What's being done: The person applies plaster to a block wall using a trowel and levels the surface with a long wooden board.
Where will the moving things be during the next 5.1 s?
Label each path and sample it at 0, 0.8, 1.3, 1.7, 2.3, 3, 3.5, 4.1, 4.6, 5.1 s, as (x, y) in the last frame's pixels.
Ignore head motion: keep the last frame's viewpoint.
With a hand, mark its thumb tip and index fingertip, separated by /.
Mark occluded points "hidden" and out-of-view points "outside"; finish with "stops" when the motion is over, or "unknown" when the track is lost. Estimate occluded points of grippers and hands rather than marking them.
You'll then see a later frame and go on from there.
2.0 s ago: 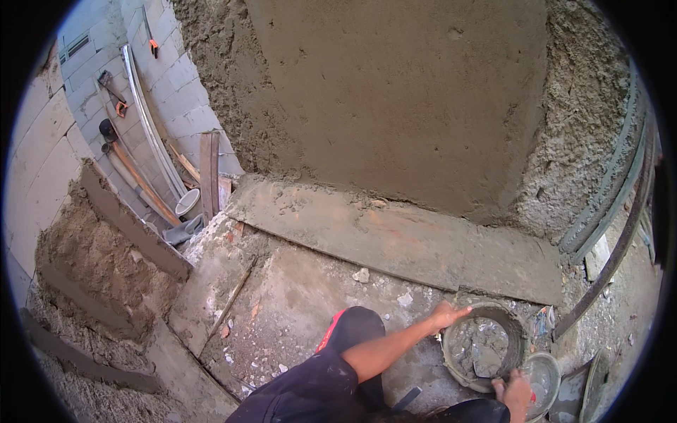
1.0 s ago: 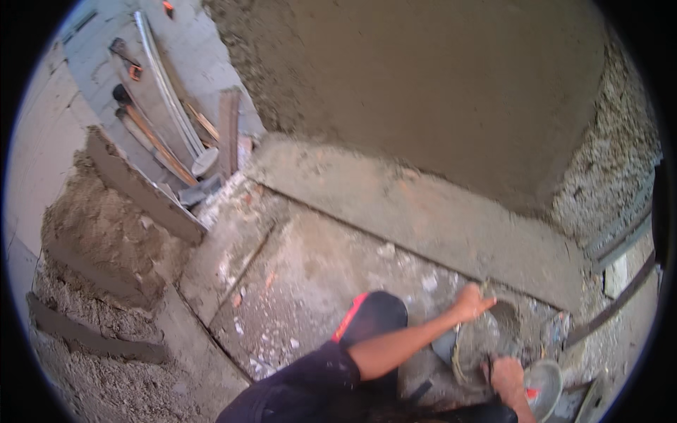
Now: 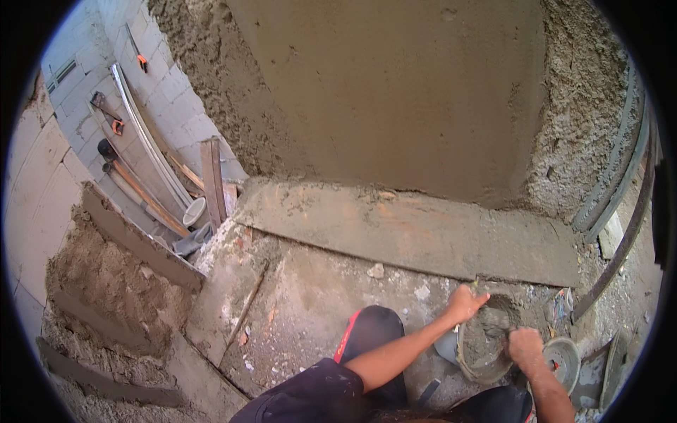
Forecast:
round bucket of wet mortar: (489, 337) (483, 335) (482, 339) (485, 337) (482, 339) (486, 341) (486, 343) (484, 355) (487, 348) (485, 339)
pointed trowel with wooden handle: (504, 335) (510, 327) (489, 368) (504, 334) (497, 351) (484, 376) (510, 338) (492, 386) (487, 380) (504, 357)
left hand: (488, 295)/(469, 306) (480, 299)/(462, 312) (473, 300)/(454, 314) (477, 300)/(461, 312) (477, 304)/(459, 313) (483, 305)/(466, 313) (485, 303)/(467, 313) (485, 315)/(471, 318) (493, 310)/(476, 315) (486, 296)/(468, 307)
right hand: (504, 343)/(515, 342) (522, 345)/(526, 340) (483, 377)/(492, 381) (508, 352)/(514, 350) (502, 369)/(513, 365) (480, 385)/(486, 393) (504, 362)/(514, 361) (499, 383)/(509, 380) (486, 386)/(495, 386) (510, 372)/(522, 373)

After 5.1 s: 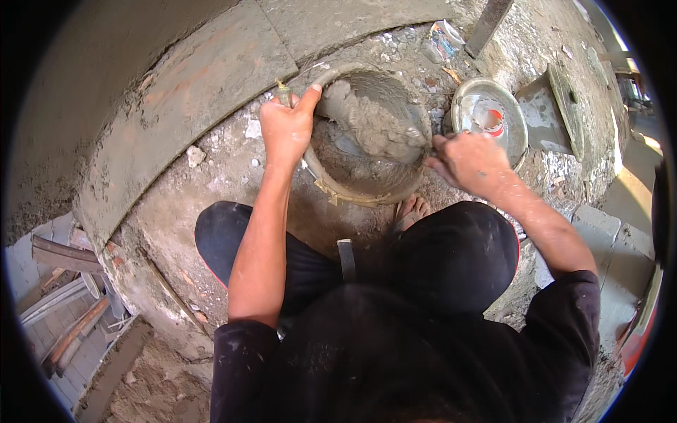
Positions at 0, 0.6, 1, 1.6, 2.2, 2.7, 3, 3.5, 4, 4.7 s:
pointed trowel with wooden handle: (413, 146) (424, 134) (424, 134) (413, 125) (403, 151) (397, 162) (391, 162) (382, 109) (392, 161) (390, 108)
right hand: (435, 154)/(454, 148) (484, 119)/(488, 115) (491, 137)/(487, 138) (427, 126)/(424, 117) (412, 161)/(416, 151) (405, 161)/(417, 157) (404, 163)/(411, 149) (422, 125)/(424, 117) (398, 162)/(416, 168) (405, 136)/(415, 125)

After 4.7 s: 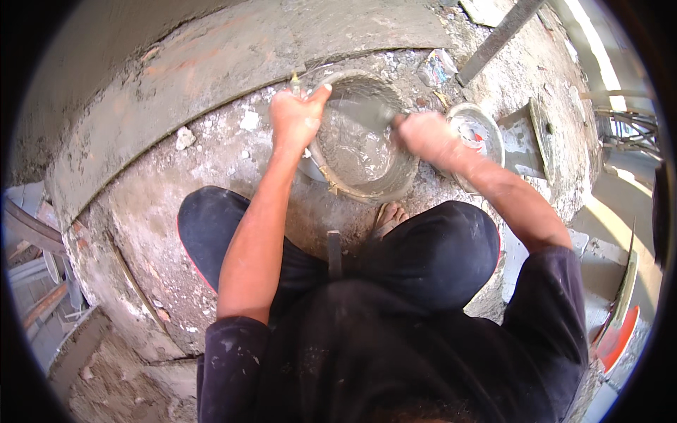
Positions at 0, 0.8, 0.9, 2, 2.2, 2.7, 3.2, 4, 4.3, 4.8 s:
round bucket of wet mortar: (362, 135) (352, 133) (353, 128) (399, 140) (378, 142) (375, 144) (380, 144) (303, 94) (320, 120) (408, 132)
pointed trowel with wooden handle: (387, 117) (380, 169) (383, 161) (386, 113) (380, 138) (384, 121) (384, 142) (435, 133) (458, 197) (480, 317)
left hand: (326, 88)/(308, 112) (321, 90)/(302, 116) (319, 88)/(299, 113) (306, 88)/(290, 107) (298, 91)/(285, 102) (297, 84)/(282, 99) (297, 86)/(280, 103) (270, 136)/(238, 145) (324, 195)/(318, 204) (297, 209)/(295, 223)
right hand: (397, 145)/(406, 136) (380, 171)/(397, 189) (392, 162)/(407, 168) (401, 138)/(400, 129) (412, 157)/(414, 147) (414, 157)/(424, 145) (405, 171)/(414, 161) (434, 165)/(438, 164) (474, 232)/(472, 243) (479, 340)/(473, 345)

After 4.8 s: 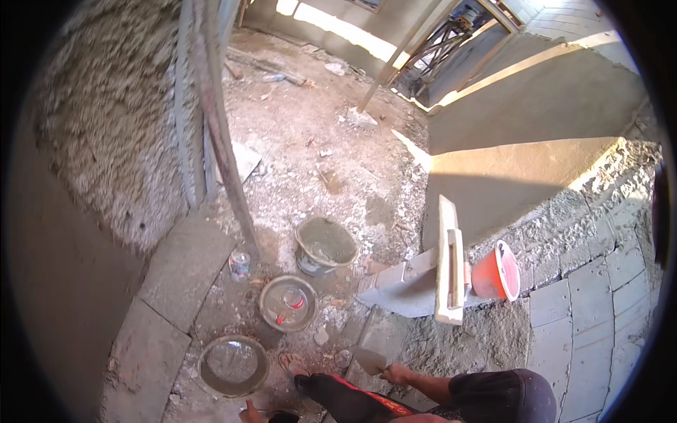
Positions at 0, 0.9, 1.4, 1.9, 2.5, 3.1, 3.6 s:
pointed trowel with wooden handle: (373, 364) (417, 194) (373, 330) (377, 323) (545, 102) (350, 346) (313, 345)
left hand: (245, 394)/(252, 396) (264, 356)/(262, 359) (274, 335)/(271, 342) (307, 325)/(305, 334) (267, 369)/(270, 376) outside outside
right hand: (378, 377)/(385, 377) (427, 224)/(416, 234) (375, 343)/(374, 341) (389, 341)/(384, 340) (545, 112)/(533, 107) (356, 335)/(362, 344) (313, 352)/(321, 350)

